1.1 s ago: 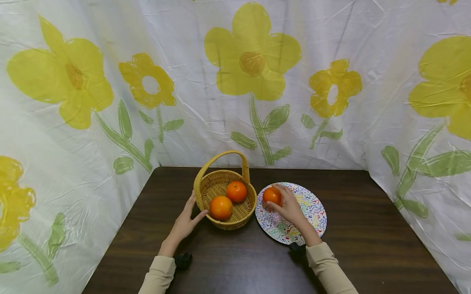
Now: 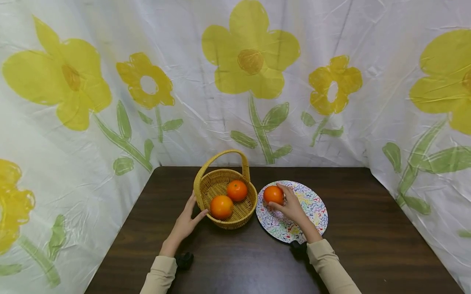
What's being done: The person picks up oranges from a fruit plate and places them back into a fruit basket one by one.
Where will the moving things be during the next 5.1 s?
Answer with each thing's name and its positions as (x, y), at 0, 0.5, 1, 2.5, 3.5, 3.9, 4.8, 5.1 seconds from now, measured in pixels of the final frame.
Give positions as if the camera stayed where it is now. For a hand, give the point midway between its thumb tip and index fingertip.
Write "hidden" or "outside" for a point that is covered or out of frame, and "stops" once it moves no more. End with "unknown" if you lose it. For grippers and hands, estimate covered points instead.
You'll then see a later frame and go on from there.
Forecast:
orange: (274, 196) (273, 196) (272, 195) (264, 188) (255, 190) (251, 193) (244, 196) (244, 197)
right hand: (270, 194) (269, 194) (269, 192) (261, 187) (251, 189) (247, 190) (241, 195) (239, 196)

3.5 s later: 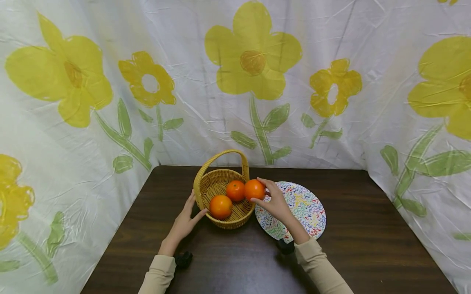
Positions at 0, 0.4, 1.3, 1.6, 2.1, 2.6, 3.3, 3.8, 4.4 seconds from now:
orange: (255, 190) (251, 193) (244, 196) (244, 197) (243, 199) (241, 200) (241, 202) stops
right hand: (251, 189) (247, 190) (240, 195) (239, 195) (238, 198) (236, 200) stops

